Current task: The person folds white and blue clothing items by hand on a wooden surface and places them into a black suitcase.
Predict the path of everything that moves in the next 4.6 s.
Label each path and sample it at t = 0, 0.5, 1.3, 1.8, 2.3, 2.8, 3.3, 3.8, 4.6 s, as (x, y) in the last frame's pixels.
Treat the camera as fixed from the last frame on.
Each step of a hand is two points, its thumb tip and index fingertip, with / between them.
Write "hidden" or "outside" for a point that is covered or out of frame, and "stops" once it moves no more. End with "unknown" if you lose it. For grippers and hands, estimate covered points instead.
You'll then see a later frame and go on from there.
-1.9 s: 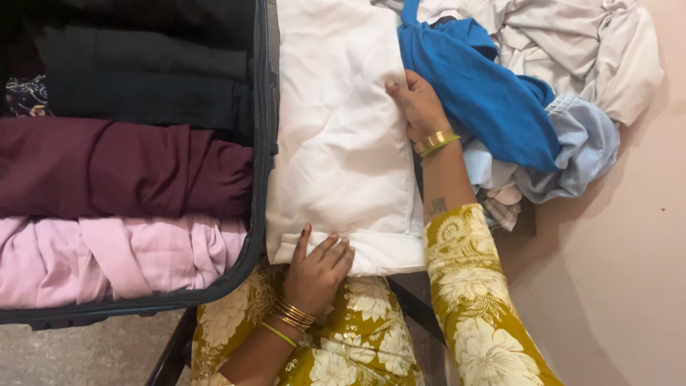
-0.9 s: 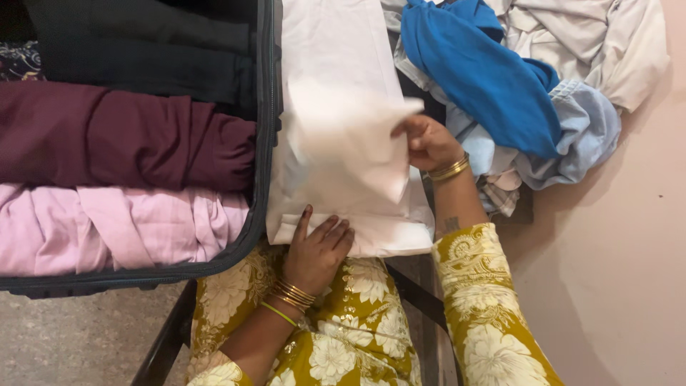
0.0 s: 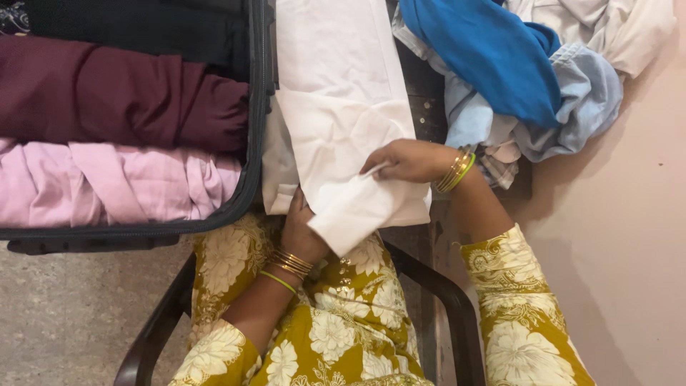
white trousers: (343, 129) (349, 140) (335, 117) (338, 155) (337, 166) stops
left hand: (347, 217)/(349, 195) (341, 217)/(345, 196) (338, 213)/(342, 203) (334, 189)/(340, 186) (311, 211)/(313, 194) (294, 191)/(280, 162) (280, 185)/(280, 172) (291, 191)/(298, 177) (297, 200)/(282, 172)
right hand: (375, 179)/(356, 165) (400, 233)/(383, 237) (423, 146)/(423, 132) (394, 213)/(387, 192) (403, 202)/(399, 188) (401, 180)/(411, 159) (402, 163)/(405, 156) (405, 199)/(399, 170) (417, 179)/(429, 166)

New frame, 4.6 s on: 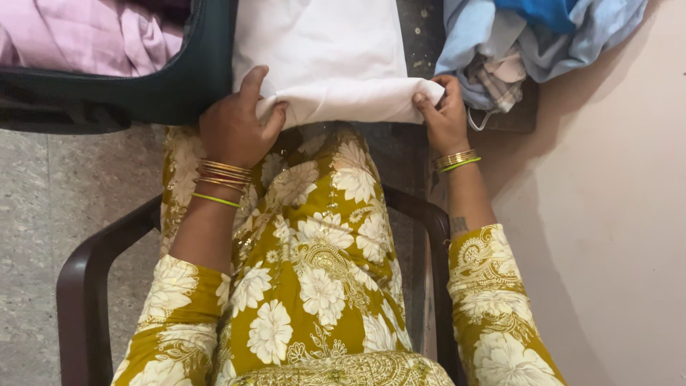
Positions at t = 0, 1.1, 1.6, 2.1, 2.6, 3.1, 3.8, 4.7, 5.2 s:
white trousers: (327, 70) (331, 75) (332, 72) (329, 70) (342, 81) (340, 82) (335, 88) (324, 56) (326, 54)
left hand: (282, 105)/(264, 70) (314, 144)/(315, 116) (297, 126)/(305, 105) (293, 127)/(291, 89) (299, 103)/(280, 67) (306, 125)/(314, 93) (308, 126)/(319, 104) (302, 114)/(298, 67) (306, 104)/(283, 80)
right hand: (415, 96)/(429, 83) (391, 131)/(413, 97) (406, 123)/(408, 94) (411, 111)/(416, 104) (420, 106)/(426, 113) (420, 103)/(429, 110) (413, 105)/(434, 89) (399, 116)/(401, 92) (398, 102)/(411, 78)

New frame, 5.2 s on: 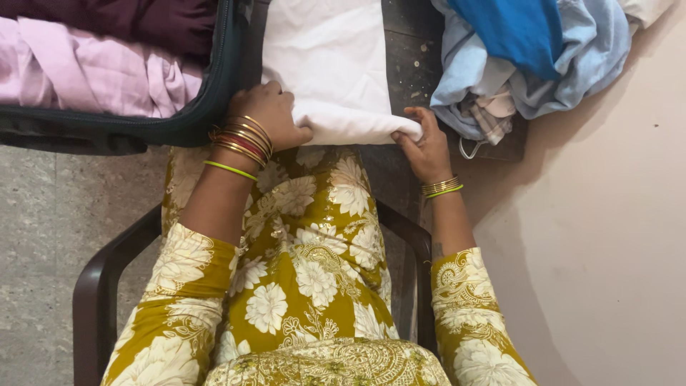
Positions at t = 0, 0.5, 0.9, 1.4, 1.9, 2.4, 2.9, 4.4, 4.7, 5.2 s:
white trousers: (328, 86) (333, 83) (336, 85) (334, 85) (332, 82) (329, 87) (337, 89) (343, 95) (339, 96) (345, 96)
left hand: (306, 130)/(286, 107) (306, 117)/(283, 87) (309, 126)/(310, 117) (310, 123)/(317, 110) (308, 132)/(317, 111) (317, 145)/(308, 114) (318, 110)/(302, 86) (307, 115)/(331, 79) (306, 115)/(342, 96) (307, 117)/(315, 71)
right hand: (394, 132)/(406, 111) (397, 119)/(412, 109) (396, 117)/(421, 106) (370, 147)/(380, 118) (378, 141)/(378, 123) (380, 130)/(409, 112) (382, 101)/(399, 81) (393, 85)/(408, 62) (403, 96)/(418, 52) (404, 82)/(429, 59)

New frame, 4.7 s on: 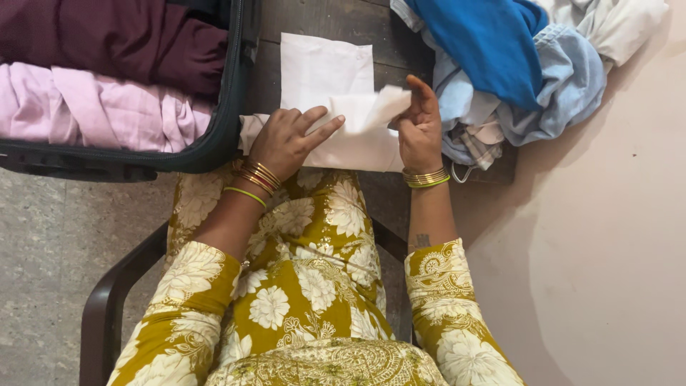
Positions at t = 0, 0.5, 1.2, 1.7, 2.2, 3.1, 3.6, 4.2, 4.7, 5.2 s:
white trousers: (339, 118) (344, 118) (334, 113) (340, 107) (339, 105) (339, 113) (337, 106) (335, 103) (338, 120) (333, 107)
left hand: (307, 135)/(341, 118) (308, 136)/(316, 95) (309, 140)/(306, 105) (326, 109)/(319, 75) (317, 92)/(296, 41) (294, 148)/(296, 127) (291, 103)/(292, 81) (306, 119)/(314, 104) (306, 126)/(307, 103) (296, 93)/(301, 80)
right hand: (399, 118)/(412, 78) (400, 104)/(423, 83) (349, 152)/(360, 115) (357, 169)/(352, 125) (356, 166)/(352, 123) (383, 148)/(391, 130) (385, 119)/(409, 107) (371, 147)/(371, 109) (383, 136)/(394, 112) (388, 116)/(404, 104)

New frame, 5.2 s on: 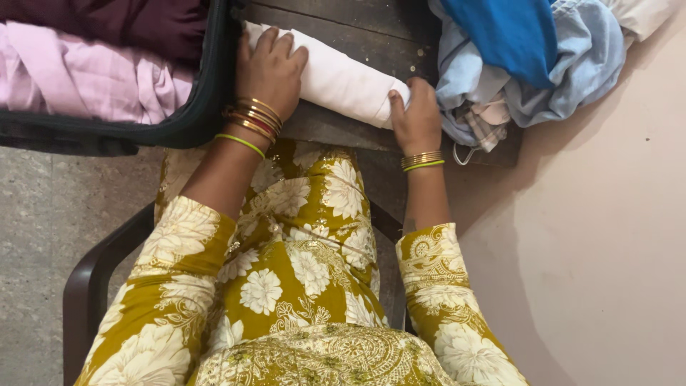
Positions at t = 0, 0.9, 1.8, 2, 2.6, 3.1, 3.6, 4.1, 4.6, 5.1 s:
white trousers: (334, 79) (339, 77) (348, 100) (346, 106) (340, 119) (338, 127) (336, 132) (356, 128) (359, 111) (344, 7)
left hand: (294, 62)/(300, 48) (331, 111)/(326, 53) (324, 127)/(332, 78) (322, 148)/(329, 87) (305, 123)/(321, 103) (299, 132)/(313, 118) (298, 134)/(307, 133) (329, 115)/(335, 117) (339, 108)/(339, 105) outside
right hand: (392, 92)/(411, 79) (333, 113)/(374, 72) (378, 137)/(396, 96) (375, 143)/(392, 98) (380, 155)/(384, 105) (386, 153)/(383, 114) (397, 154)/(387, 125) (420, 151)/(413, 126) (436, 139)/(423, 110) (429, 71)/(421, 30)

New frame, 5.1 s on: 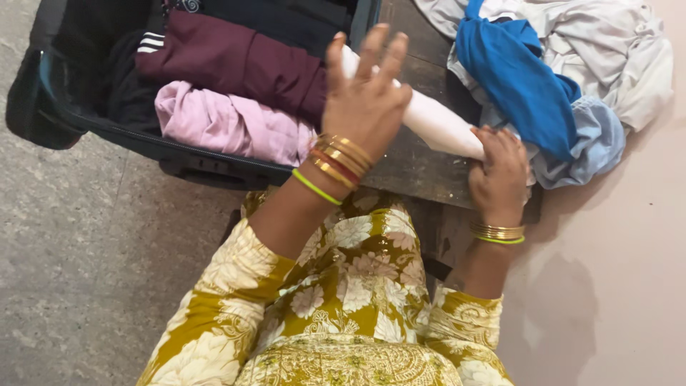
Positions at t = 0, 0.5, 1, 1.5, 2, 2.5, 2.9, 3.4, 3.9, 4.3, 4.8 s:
white trousers: (424, 114) (249, 69) outside outside (232, 17) stops
bright blue garment: (517, 84) (517, 84) (517, 84) (517, 84) (517, 84) (517, 84) (517, 84) (488, 98) (476, 99) (426, 112) (429, 116)
left hand: (396, 100)/(395, 97) (196, 62)/(209, 54) outside (182, 25)/outside (206, 31)/outside (358, 158)/(355, 132) (350, 224)/(354, 213) (342, 224)/(350, 207) (341, 225)/(346, 214) (341, 225)/(342, 217) (340, 225)/(339, 219)
right hand: (478, 161)/(475, 130) (349, 108)/(336, 80) outside (304, 34)/(298, 27) (306, 81)/(302, 53) (340, 179)/(348, 141) (429, 173)/(444, 154) (513, 151)/(556, 134) (466, 139)/(477, 130) (395, 145)/(398, 143) (411, 181)/(432, 150)

